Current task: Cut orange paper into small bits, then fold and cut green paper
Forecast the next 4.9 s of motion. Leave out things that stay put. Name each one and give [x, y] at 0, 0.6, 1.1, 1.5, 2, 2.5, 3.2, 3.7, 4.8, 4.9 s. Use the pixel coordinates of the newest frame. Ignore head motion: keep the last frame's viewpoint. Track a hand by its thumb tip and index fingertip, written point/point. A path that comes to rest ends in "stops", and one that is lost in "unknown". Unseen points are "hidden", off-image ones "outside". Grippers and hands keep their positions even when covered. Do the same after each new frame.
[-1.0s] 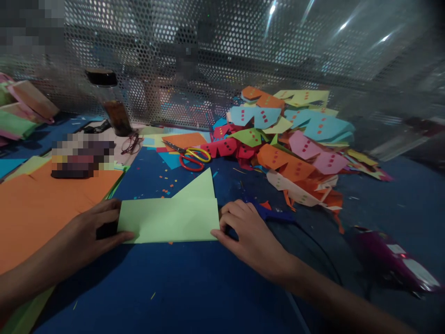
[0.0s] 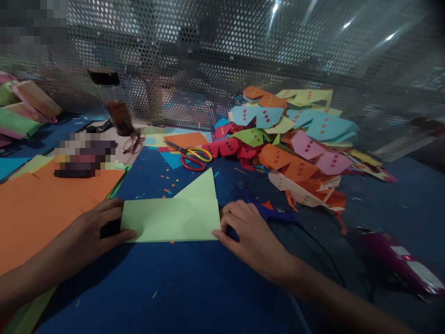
left hand: [136, 228]/[124, 226] [131, 227]/[149, 214] [127, 243]/[159, 241] [127, 244]/[159, 242] [136, 254]/[163, 246] [146, 249]/[173, 244] [157, 247]/[185, 243] [161, 250]/[182, 244] [154, 247]/[183, 243] [154, 247]/[184, 243]
right hand: [216, 230]/[226, 234] [216, 230]/[226, 234] [217, 230]/[226, 234] [217, 230]/[226, 234] [217, 230]/[226, 234] [217, 231]/[225, 234] [218, 230]/[225, 228] [194, 236]/[193, 235] [219, 238]/[212, 233] [224, 238]/[216, 233]

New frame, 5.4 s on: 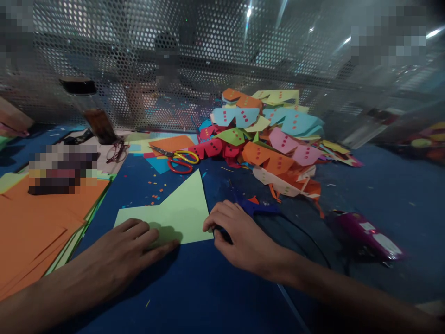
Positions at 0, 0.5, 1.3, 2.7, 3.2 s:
left hand: [147, 253]/[176, 246] [153, 248]/[179, 244] [137, 252]/[163, 247] [92, 260]/[123, 255] [81, 262]/[112, 256]
right hand: [221, 232]/[206, 232] [214, 236]/[200, 239] stops

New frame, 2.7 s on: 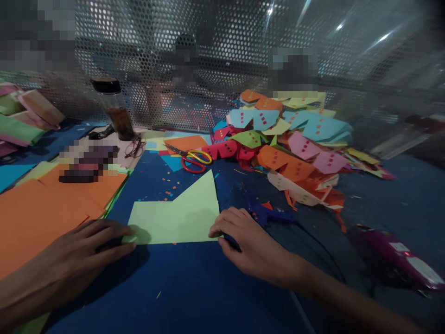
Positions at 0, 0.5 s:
left hand: [110, 248]/[136, 246] [101, 248]/[127, 246]

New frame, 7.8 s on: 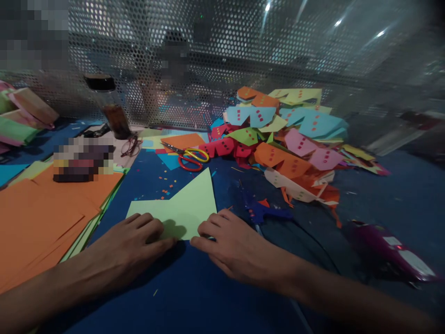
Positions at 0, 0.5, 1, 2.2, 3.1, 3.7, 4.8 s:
light green paper sheet: [177, 215] [177, 216] [176, 216] [178, 216] [178, 216] [182, 218] [227, 236]
left hand: [159, 244]/[176, 241] [149, 246]/[167, 244] [129, 250]/[148, 246] [99, 251]/[123, 248] [151, 226]/[155, 199] [152, 213]/[150, 208] [183, 195]/[182, 188]
right hand: [206, 248]/[196, 246] [216, 247]/[203, 244] [226, 245]/[213, 245] [234, 244]/[221, 245] [237, 241]/[226, 246] [224, 227]/[208, 213] [262, 246]/[238, 257]

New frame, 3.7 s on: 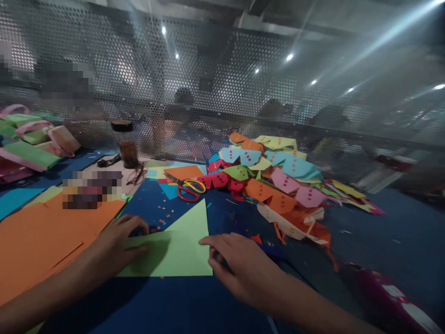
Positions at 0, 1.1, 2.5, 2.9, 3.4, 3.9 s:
light green paper sheet: [174, 250] [209, 266] [172, 270] [174, 271] [174, 274] [174, 275]
left hand: [145, 243]/[144, 237] [177, 225]/[177, 218] [125, 228]/[117, 208] [166, 257]/[183, 240] [171, 255]/[181, 244] [172, 252]/[182, 242]
right hand: [213, 262]/[199, 245] [237, 277]/[215, 285] [200, 244]/[198, 247] [203, 243]/[199, 242] [204, 232]/[202, 235] [209, 242]/[200, 241]

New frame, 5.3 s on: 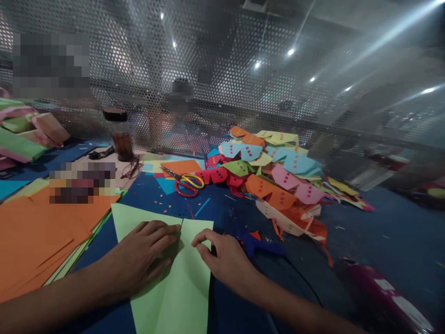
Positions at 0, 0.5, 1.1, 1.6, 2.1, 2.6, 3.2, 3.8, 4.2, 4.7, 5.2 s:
light green paper sheet: [172, 273] [172, 273] [173, 273] [174, 271] [174, 271] [177, 266] [176, 265] [176, 264] [177, 265] [178, 261] [177, 260]
left hand: [166, 256]/[182, 241] [163, 260]/[182, 246] [162, 261]/[182, 250] [161, 264]/[181, 256] [163, 265]/[182, 256] [160, 269]/[180, 263] [163, 270]/[181, 258] [161, 273]/[180, 263] [163, 273]/[180, 264] [163, 277]/[178, 270] [162, 276]/[174, 273]
right hand: [200, 246]/[193, 246] [200, 246]/[193, 244] [201, 247]/[193, 244] [200, 252]/[191, 251] [200, 251]/[192, 246] [199, 254]/[190, 251] [197, 261]/[189, 251] [198, 265]/[188, 260] [202, 267]/[190, 268] [195, 268]/[188, 261] [200, 272]/[188, 274]

